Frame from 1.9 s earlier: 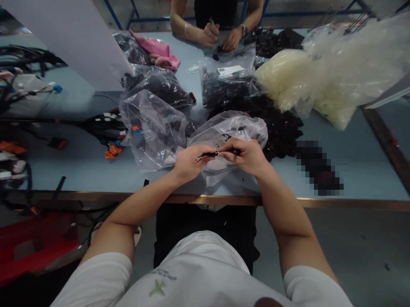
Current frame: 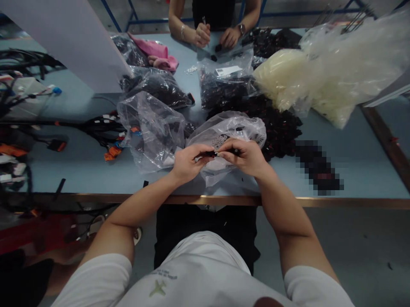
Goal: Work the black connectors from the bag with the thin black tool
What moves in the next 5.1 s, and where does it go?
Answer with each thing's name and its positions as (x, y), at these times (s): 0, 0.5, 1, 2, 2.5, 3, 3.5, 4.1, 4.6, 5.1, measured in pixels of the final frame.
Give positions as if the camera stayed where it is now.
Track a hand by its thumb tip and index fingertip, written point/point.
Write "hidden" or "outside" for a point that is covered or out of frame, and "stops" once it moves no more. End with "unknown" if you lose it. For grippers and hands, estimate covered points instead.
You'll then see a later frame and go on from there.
thin black tool: (233, 152) (232, 150) (242, 144) (239, 149) (238, 154) (238, 155) (237, 157) (240, 157) (238, 157) (237, 159)
right hand: (218, 154)/(217, 154) (215, 158)/(219, 155) (239, 129)/(228, 141) (220, 151)/(221, 152) (220, 154)/(220, 156) (221, 156)/(221, 155) (219, 158)/(220, 158) (222, 156)/(223, 156) (222, 158)/(221, 158) (222, 159)/(222, 161)

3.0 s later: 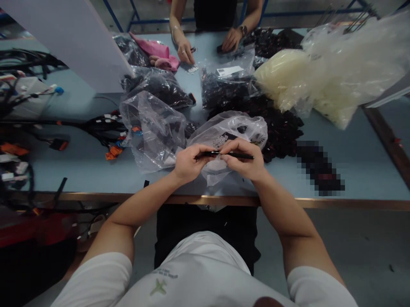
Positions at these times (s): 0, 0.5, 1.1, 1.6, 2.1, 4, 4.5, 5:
thin black tool: (239, 155) (238, 157) (241, 157) (239, 157) (238, 159) hidden (232, 136) (233, 134)
left hand: (214, 157)/(213, 151) (215, 157)/(213, 151) (214, 156)/(213, 151) (214, 157)/(214, 151) (215, 157)/(215, 151) (171, 145)/(176, 134) (164, 128)/(167, 125) unknown

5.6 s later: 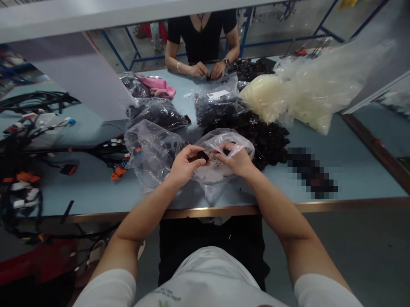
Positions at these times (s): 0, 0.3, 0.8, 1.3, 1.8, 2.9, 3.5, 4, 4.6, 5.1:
thin black tool: (225, 152) (226, 153) (225, 159) (223, 156) (226, 154) (225, 161) (224, 162) (230, 156) (235, 155) (235, 159)
small black connector: (200, 156) (203, 159) (204, 162) (206, 164) hidden (210, 168) (210, 170) (206, 165) (202, 161) (205, 165)
left hand: (208, 161)/(202, 152) (210, 164)/(203, 155) (212, 168)/(206, 158) (216, 171)/(210, 162) unknown
right hand: (212, 154)/(214, 155) (211, 155)/(213, 158) (211, 159)/(209, 161) (212, 161)/(219, 160) (216, 154)/(215, 151) (211, 169)/(216, 167) (212, 172)/(218, 166) (221, 148)/(220, 152) (221, 156)/(221, 157) (217, 158)/(221, 162)

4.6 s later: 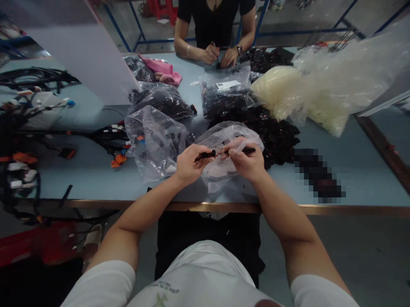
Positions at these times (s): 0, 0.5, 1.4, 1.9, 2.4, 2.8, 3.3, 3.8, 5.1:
right hand: (229, 151)/(227, 151) (224, 153)/(227, 156) (222, 158)/(225, 160) (223, 156)/(225, 160) (223, 157)/(223, 159) (223, 158)/(224, 160) (224, 157)/(225, 157) (223, 158)/(224, 158) (239, 148)/(235, 158)

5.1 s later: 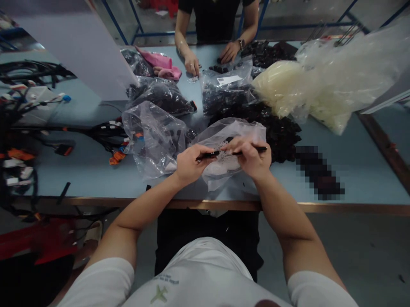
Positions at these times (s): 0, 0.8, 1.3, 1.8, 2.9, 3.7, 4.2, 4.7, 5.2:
thin black tool: (249, 151) (331, 131) (237, 161) hidden (234, 139) (237, 150) (236, 153) (236, 154) (232, 158)
small black connector: hidden hidden hidden hidden (105, 122) (208, 153) (212, 156) (212, 158) (217, 165)
right hand: (240, 146)/(235, 155) (282, 131)/(267, 128) (226, 156)/(221, 160) unknown

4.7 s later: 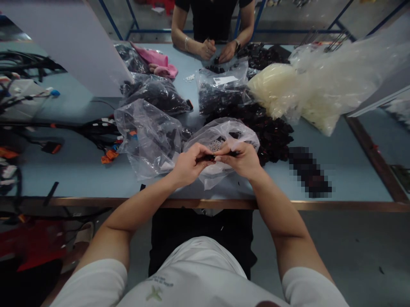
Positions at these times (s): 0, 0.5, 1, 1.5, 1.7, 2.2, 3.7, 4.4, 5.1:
thin black tool: (231, 153) (227, 157) (234, 149) (233, 142) (236, 141) (229, 153) (236, 149) (240, 152) (238, 154)
small black connector: (208, 158) (212, 165) (208, 156) (207, 152) (205, 153) stops
left hand: (213, 162)/(209, 156) (212, 168)/(215, 165) (212, 161)/(213, 152) (210, 158)/(208, 147) (211, 158)/(209, 150) (211, 160)/(211, 154) (213, 159)/(210, 149) (213, 160)/(211, 152) (213, 159)/(212, 153)
right hand: (212, 158)/(214, 157) (214, 168)/(221, 163) (217, 150)/(222, 150) (217, 154)/(213, 153) (218, 151)/(216, 151) (216, 153)/(215, 156) (240, 138)/(228, 152) (221, 149)/(221, 153) (220, 154)/(222, 156)

